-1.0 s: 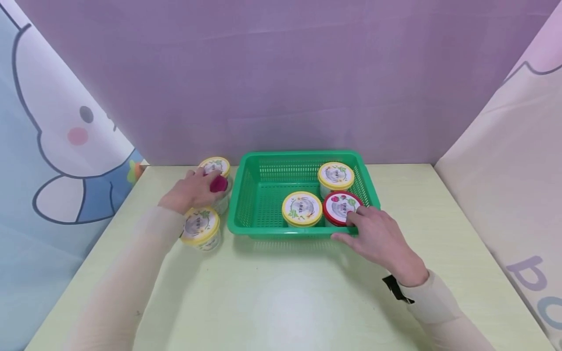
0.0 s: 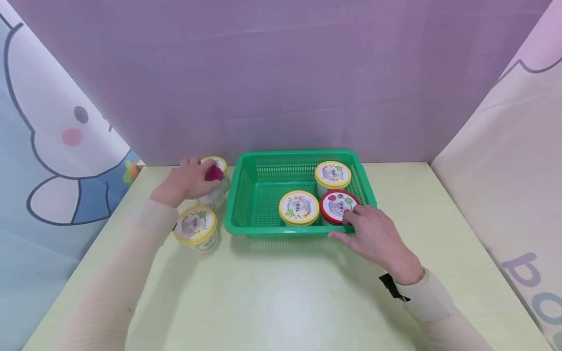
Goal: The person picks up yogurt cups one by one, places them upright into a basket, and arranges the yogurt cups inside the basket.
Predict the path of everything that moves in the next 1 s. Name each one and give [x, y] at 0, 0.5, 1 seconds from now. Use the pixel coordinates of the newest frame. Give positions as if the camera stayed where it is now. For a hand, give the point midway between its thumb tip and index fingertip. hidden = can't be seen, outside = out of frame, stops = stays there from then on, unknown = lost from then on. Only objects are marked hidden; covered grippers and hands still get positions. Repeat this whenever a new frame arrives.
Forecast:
yogurt cup with magenta lid: [212, 183] [208, 174] [212, 159]
left hand: [215, 173] [212, 161] [218, 148]

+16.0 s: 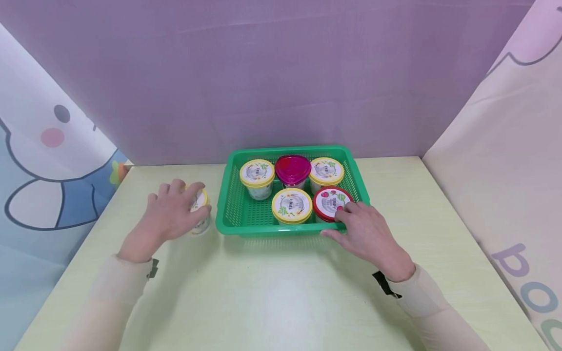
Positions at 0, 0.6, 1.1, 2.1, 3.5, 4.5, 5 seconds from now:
yogurt cup with yellow lid: [194, 210] [192, 192] [197, 182] [234, 182] [257, 200] [255, 204] [255, 205]
left hand: [203, 195] [200, 179] [207, 165] [247, 170] [269, 193] [269, 200] [269, 203]

